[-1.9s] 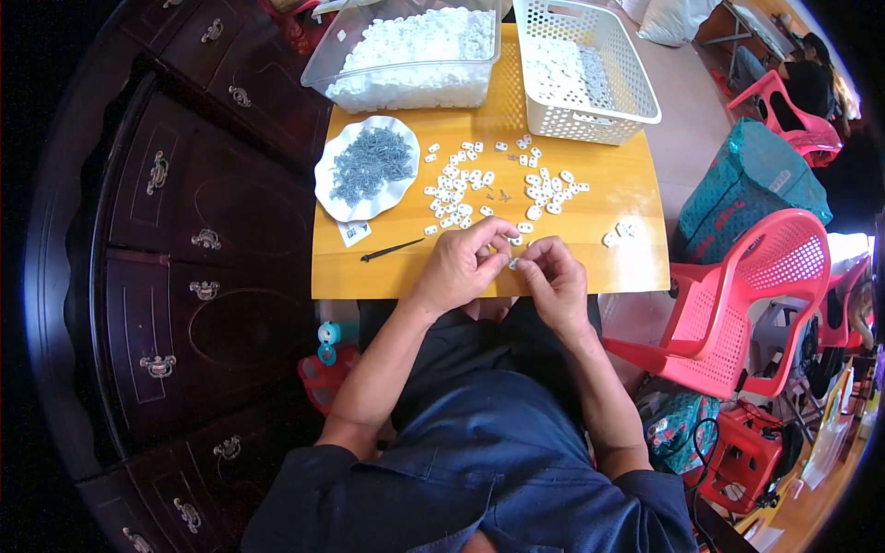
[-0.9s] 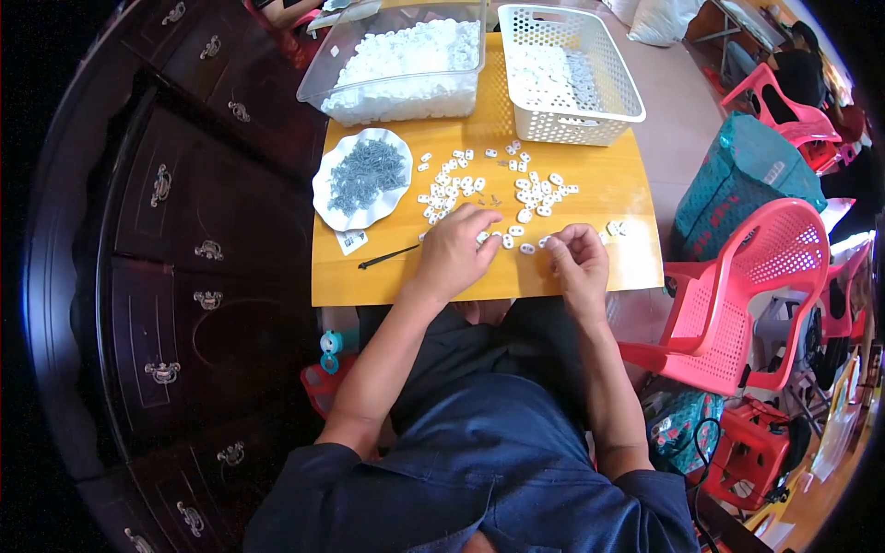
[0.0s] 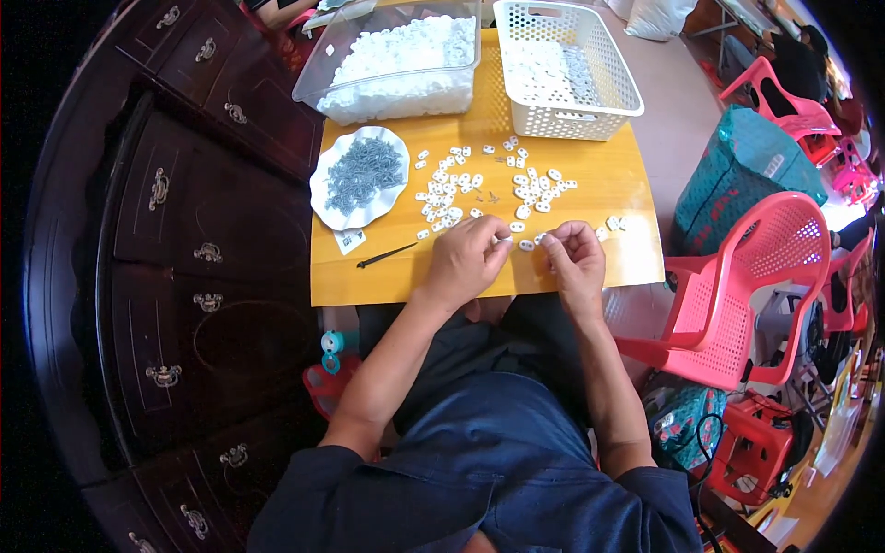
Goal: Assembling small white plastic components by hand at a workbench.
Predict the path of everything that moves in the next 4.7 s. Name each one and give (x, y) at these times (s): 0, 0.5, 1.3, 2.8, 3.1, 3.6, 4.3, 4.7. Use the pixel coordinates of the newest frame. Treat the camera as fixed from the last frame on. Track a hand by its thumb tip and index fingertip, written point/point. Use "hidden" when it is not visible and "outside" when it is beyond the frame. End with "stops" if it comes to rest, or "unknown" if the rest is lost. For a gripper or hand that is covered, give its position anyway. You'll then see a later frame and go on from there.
white oval plastic base piece: (539, 239) (517, 255) (515, 255) (517, 259) (515, 257) (523, 256) (604, 219) (602, 218)
white two-hole plastic cap: (506, 239) (507, 241) (512, 251) (516, 258) (515, 256) (523, 256) (604, 219) (602, 218)
left hand: (507, 243)/(501, 236) (500, 239)/(507, 230) (509, 248)/(514, 241) (522, 266)/(520, 244) (520, 265)/(518, 245) (526, 262)/(523, 244) (497, 201)/(495, 203) (496, 194)/(493, 197)
right hand: (547, 236)/(557, 234) (525, 252)/(532, 246) (522, 253)/(528, 249) (529, 248)/(529, 243) (528, 248)/(527, 244) (537, 246)/(536, 244) (615, 226)/(620, 223) (583, 231)/(586, 227)

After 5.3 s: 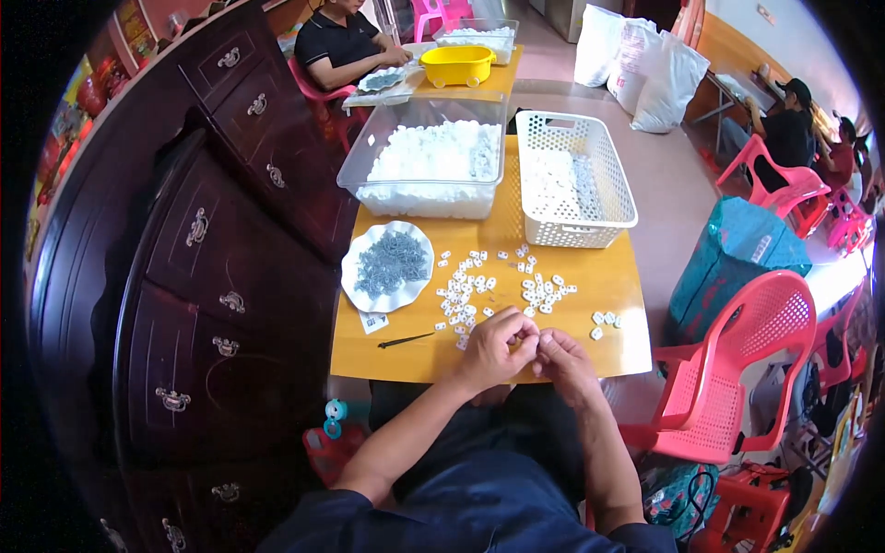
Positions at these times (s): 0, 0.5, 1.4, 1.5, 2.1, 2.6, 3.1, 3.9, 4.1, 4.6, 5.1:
white oval plastic base piece: hidden hidden (492, 326) (492, 326) (509, 325) (524, 323) (519, 331) stops
left hand: (536, 335)/(532, 334) (524, 337)/(526, 333) (480, 307)/(480, 305) (479, 308)/(479, 305) (482, 308)/(480, 308) (507, 327)/(505, 325) (511, 331)/(509, 331) (508, 332)/(507, 331) (507, 332)/(507, 330) (509, 335)/(508, 333) (505, 332)/(508, 325)
right hand: (545, 334)/(534, 342) (538, 332)/(529, 337) (504, 331)/(507, 323) (498, 332)/(505, 328) (497, 326)/(507, 325) (530, 324)/(528, 317) (527, 334)/(526, 329) stops

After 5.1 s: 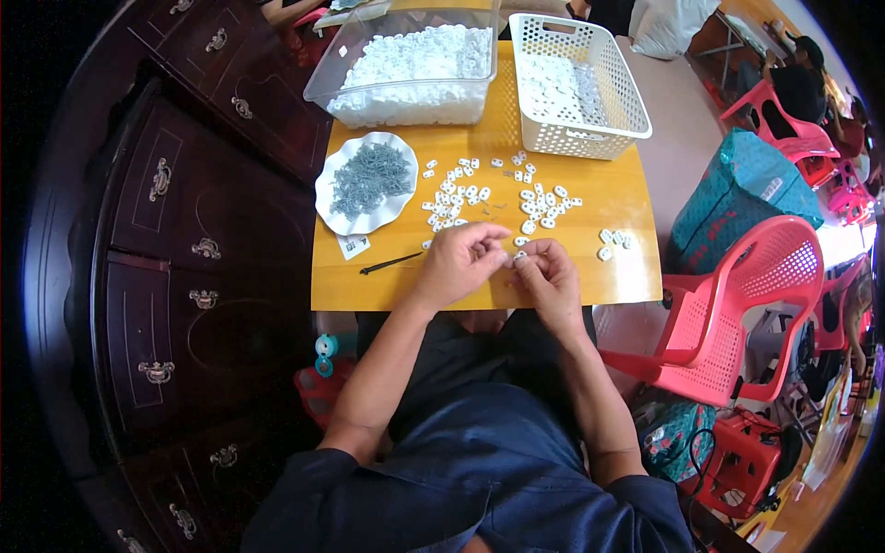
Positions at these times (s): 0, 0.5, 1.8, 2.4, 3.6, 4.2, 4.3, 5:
white oval plastic base piece: (520, 256) (544, 246) (522, 256) (513, 259) stops
white two-hole plastic cap: hidden (498, 253) (506, 251) (509, 257) stops
left hand: (501, 252)/(504, 244) (497, 257)/(496, 245) (499, 247)/(507, 241) (502, 252)/(507, 244) (520, 273)/(526, 248) (519, 268)/(523, 246) stops
right hand: (521, 260)/(520, 255) (549, 245)/(547, 241) (527, 257)/(524, 251) (518, 261)/(514, 257) (533, 255)/(517, 258) (528, 256)/(514, 260) (528, 256)/(515, 262) (526, 258)/(513, 268)

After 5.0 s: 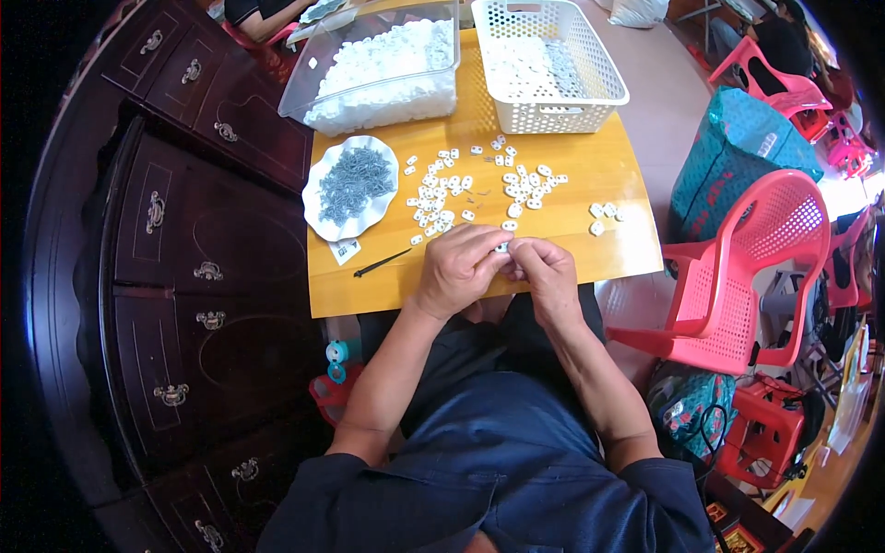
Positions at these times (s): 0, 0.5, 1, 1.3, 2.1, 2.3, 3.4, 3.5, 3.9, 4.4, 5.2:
white oval plastic base piece: (503, 247) (543, 240) (580, 225) stops
white two-hole plastic cap: (502, 247) (543, 240) (580, 225) stops
white oval plastic base piece: hidden hidden hidden hidden (470, 216) (476, 220) (507, 244) (507, 244) (503, 248) (505, 249) (519, 241)
left hand: (505, 254)/(506, 236) (473, 236)/(473, 219) (482, 207)/(476, 207) (482, 206)/(476, 205) (439, 210)/(440, 200) (439, 208)/(439, 203) (494, 238)/(495, 235) (495, 239)/(497, 236) (495, 240)/(497, 239) (500, 244)/(502, 245) (502, 236)/(506, 232)
right hand: (515, 242)/(503, 254) (551, 234)/(556, 243) (593, 218)/(601, 226) (573, 218)/(581, 220) (483, 215)/(488, 210) (474, 213)/(482, 210) (512, 242)/(509, 233) (513, 243)/(512, 233) (510, 248)/(514, 241) (514, 249)/(520, 250) (528, 239)/(536, 239)

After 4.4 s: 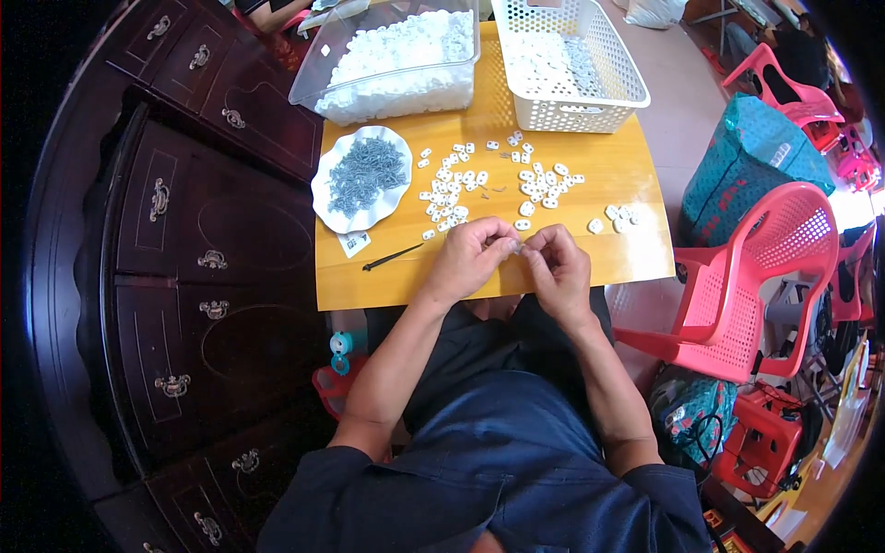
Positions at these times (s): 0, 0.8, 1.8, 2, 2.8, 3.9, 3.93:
white oval plastic base piece: (519, 247) (533, 240) (550, 230) (538, 238) (530, 251) (526, 259) (526, 259)
left hand: (513, 243)/(515, 243) (516, 234)/(520, 230) (509, 242)/(510, 229) (505, 242)/(506, 224) (509, 249)/(514, 230) (515, 257)/(522, 239) (517, 257)/(525, 239)
right hand: (527, 248)/(534, 249) (542, 238)/(550, 239) (555, 230)/(561, 224) (544, 237)/(546, 231) (538, 247)/(538, 243) (532, 252)/(532, 251) (533, 254)/(533, 252)

